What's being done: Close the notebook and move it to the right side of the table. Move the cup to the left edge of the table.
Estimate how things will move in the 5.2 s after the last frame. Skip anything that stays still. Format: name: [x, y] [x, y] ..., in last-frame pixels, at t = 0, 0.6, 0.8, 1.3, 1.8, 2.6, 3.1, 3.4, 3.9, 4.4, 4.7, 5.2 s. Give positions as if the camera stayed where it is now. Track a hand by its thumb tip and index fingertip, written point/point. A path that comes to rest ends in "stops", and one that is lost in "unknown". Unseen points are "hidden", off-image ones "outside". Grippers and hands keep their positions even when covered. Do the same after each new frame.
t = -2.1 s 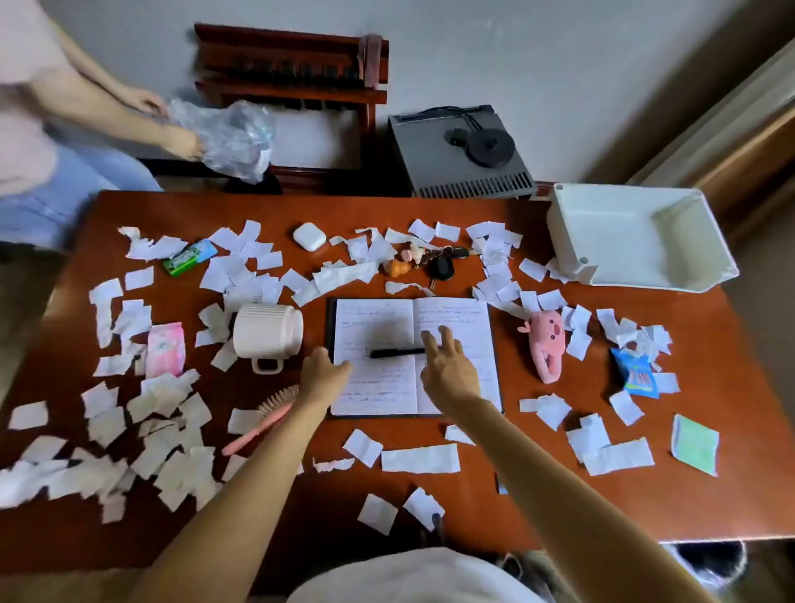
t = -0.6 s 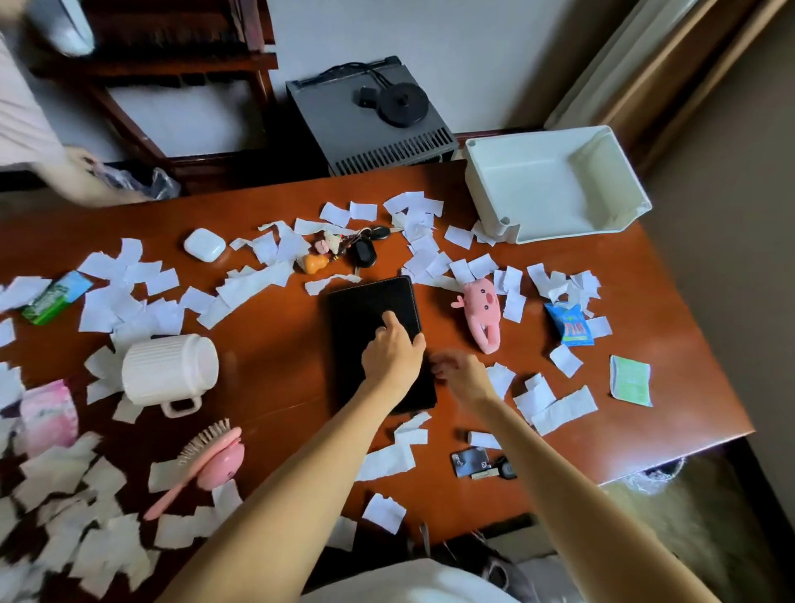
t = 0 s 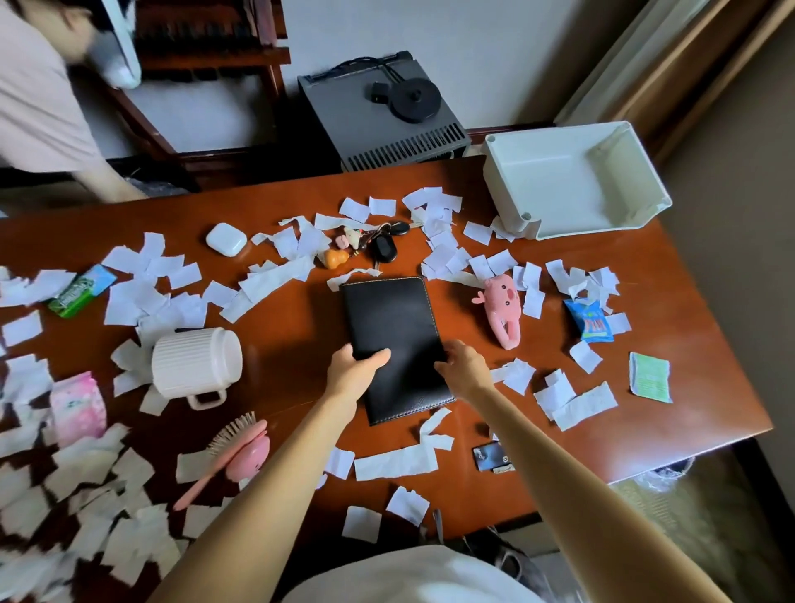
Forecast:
black notebook: [397, 348] [467, 322] [557, 309] [657, 293] [636, 293] [639, 286] stops
white ribbed mug: [196, 363] [196, 363] [196, 363] [196, 363] [196, 363] [196, 363] [196, 363] [205, 356] [239, 346] [267, 358] [269, 356] [172, 350]
left hand: [387, 351]/[366, 345] [473, 323]/[437, 310] [577, 312]/[542, 300] [664, 304]/[639, 287] [640, 308]/[614, 287] [641, 278]/[620, 260] [342, 380]/[326, 368] [176, 390]/[138, 370] [209, 367]/[206, 344] [226, 407]/[221, 366] [213, 379]/[222, 368] [80, 385]/[85, 361]
right hand: [438, 360]/[442, 344] [524, 333]/[511, 319] [616, 324]/[608, 312] [714, 302]/[701, 295] [692, 298]/[686, 283] [676, 292]/[656, 276] [417, 370]/[388, 344] [248, 378]/[230, 342] [244, 375]/[251, 331] [263, 390]/[281, 348] [255, 402]/[270, 339] [148, 404]/[166, 323]

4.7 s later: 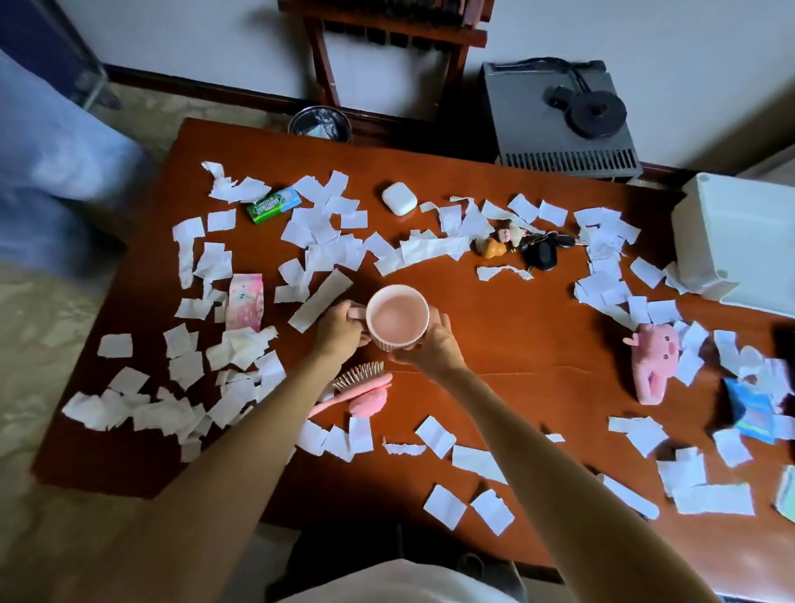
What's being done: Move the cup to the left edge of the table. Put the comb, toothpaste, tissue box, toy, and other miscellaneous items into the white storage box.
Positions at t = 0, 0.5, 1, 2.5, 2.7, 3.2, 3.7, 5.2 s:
white ribbed mug: [397, 317] [339, 281] [155, 276] [142, 261] [142, 261] [142, 261] [142, 261] hidden
pink tissue pack: [245, 302] [245, 302] [245, 302] [237, 288] [269, 260] [324, 242] [395, 256] [766, 245]
green Doublemint tin: [273, 205] [273, 205] [273, 205] [273, 205] [273, 205] [300, 215] [343, 217] [720, 211]
left hand: [357, 320]/[364, 313] [276, 284]/[285, 266] [78, 278]/[89, 271] [181, 251]/[200, 245] [211, 211]/[223, 205] [287, 221]/[291, 194] [346, 218]/[335, 210] [738, 217]/[707, 214]
right hand: [387, 354]/[415, 303] [318, 322]/[351, 257] [107, 307]/[143, 258] [248, 272]/[247, 302] [284, 245]/[281, 271] [338, 231]/[337, 252] [415, 250]/[413, 267] [773, 235]/[763, 243]

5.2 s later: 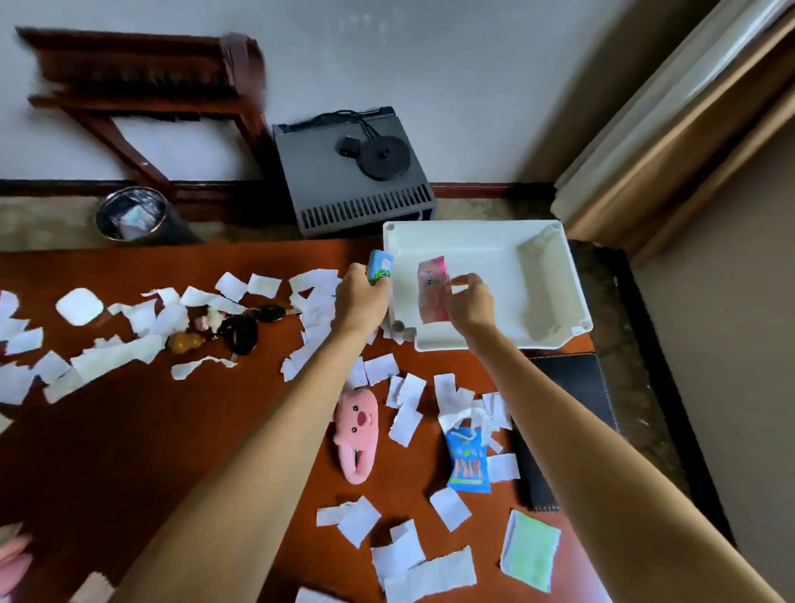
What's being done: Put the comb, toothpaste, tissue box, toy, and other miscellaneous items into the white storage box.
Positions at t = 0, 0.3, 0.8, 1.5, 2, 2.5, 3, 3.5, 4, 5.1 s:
pink tissue pack: [434, 290] [410, 285] [407, 305] stops
green Doublemint tin: [379, 266] [371, 254] [376, 263] [448, 274] [454, 334] [439, 338] stops
pink plush toy: [356, 431] [356, 431] [356, 431] [356, 431] [356, 431] [356, 431] [356, 431] [369, 428] [378, 424] [407, 263]
blue snack packet: [467, 460] [467, 460] [467, 460] [467, 460] [467, 460] [467, 460] [467, 460] [468, 452] [463, 439] [465, 306]
left hand: [381, 273]/[369, 271] [375, 261]/[362, 261] [380, 270]/[369, 270] [446, 273]/[435, 264] [409, 297]/[408, 297] [412, 296]/[409, 294] [390, 318]/[393, 306] [386, 439]/[347, 414] [392, 452]/[358, 415] [420, 274]/[389, 262]
right hand: [443, 277]/[451, 281] [421, 278]/[426, 280] [417, 311]/[422, 305] [456, 297]/[456, 290] [469, 324]/[463, 327] [460, 329]/[447, 326] [474, 351]/[467, 335] [461, 470]/[492, 448] [457, 440]/[476, 438] [477, 310]/[469, 325]

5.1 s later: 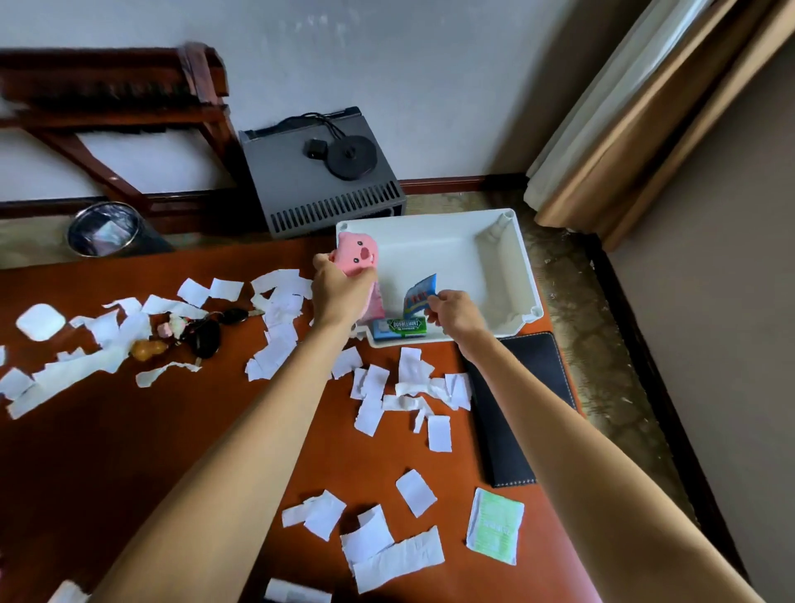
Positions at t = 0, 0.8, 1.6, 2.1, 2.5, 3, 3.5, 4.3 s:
pink plush toy: [356, 257] [358, 242] [445, 285] [458, 316] [455, 315] [470, 312] stops
blue snack packet: [420, 296] [400, 297] stops
pink hairbrush: outside outside outside outside outside outside outside [72, 544]
left hand: [369, 267]/[339, 257] [370, 251]/[345, 240] [437, 292]/[420, 249] [408, 292]/[423, 285] [400, 298]/[416, 290] [251, 399]/[262, 378] outside/[55, 573] [59, 594]/[34, 523]
right hand: [433, 299]/[424, 313] [400, 285]/[403, 256] [463, 296]/[443, 258] [468, 309]/[467, 293] [479, 319]/[457, 284] [349, 395]/[332, 375] [135, 600]/[128, 568] [158, 581]/[164, 531]

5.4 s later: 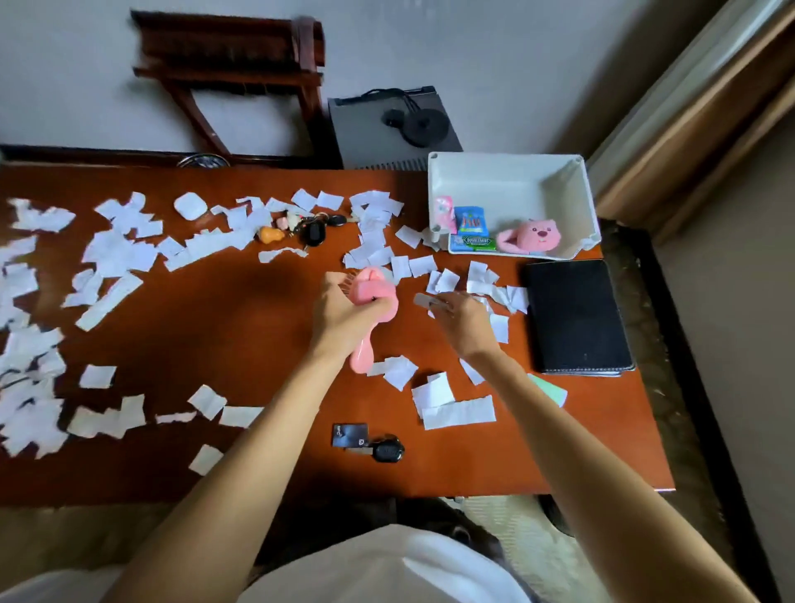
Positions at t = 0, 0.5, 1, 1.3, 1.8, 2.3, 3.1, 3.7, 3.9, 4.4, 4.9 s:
pink hairbrush: [370, 302] [460, 190] [504, 179] [505, 181] [504, 196] [498, 194] stops
small white tube: [429, 302] [529, 205] [541, 184] [535, 190] [533, 189] [524, 194] [552, 216] hidden hidden hidden hidden
black car key: [383, 450] [383, 450] [383, 450] [383, 450] [383, 450] [383, 450] [383, 450] [383, 450] [383, 450] [383, 450] [351, 406]
left hand: [389, 300]/[360, 282] [480, 178]/[446, 174] [513, 168]/[493, 174] [515, 174]/[500, 173] [508, 189]/[495, 186] [495, 182]/[484, 186] [509, 221]/[522, 217] [508, 217]/[520, 209] [497, 202]/[507, 195] [322, 352]/[329, 341] [278, 395]/[292, 395]
right hand: [435, 300]/[434, 297] [510, 206]/[514, 227] [536, 188]/[542, 182] [530, 190]/[538, 187] [523, 195]/[528, 194] [517, 195]/[520, 195] [555, 216]/[552, 218] [566, 206]/[560, 209] [551, 206]/[543, 196] [378, 369]/[366, 360] [349, 431]/[347, 401]

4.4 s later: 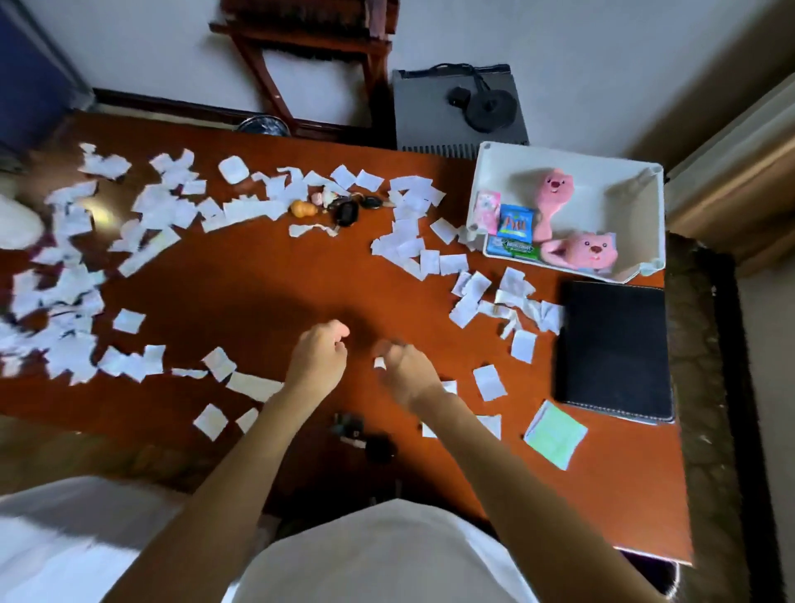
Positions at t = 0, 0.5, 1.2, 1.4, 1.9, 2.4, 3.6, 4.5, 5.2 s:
black car key: [376, 446] [353, 395] [322, 330] [295, 304] [282, 209] [293, 202] [557, 161] [536, 179] [531, 183]
small dark card: [348, 426] [332, 420] [324, 302] [335, 288] hidden hidden hidden hidden hidden
keychain with gourd charm: [333, 208] [333, 208] [333, 208] [333, 208] [333, 208] [340, 209] [635, 164] [582, 211] [579, 212]
left hand: [333, 337]/[344, 326] [286, 370]/[300, 372] [319, 337]/[324, 343] [289, 279]/[297, 281] [284, 185]/[280, 191] [288, 174]/[289, 176] [557, 147]/[567, 147] [536, 168]/[543, 167] [536, 170]/[535, 174]
right hand: [388, 364]/[378, 352] [349, 419]/[354, 388] [334, 278]/[337, 285] [348, 268]/[357, 272] [355, 215]/[353, 217] [357, 194]/[361, 197] [659, 138]/[640, 132] [603, 182]/[590, 182] [595, 199]/[595, 188]

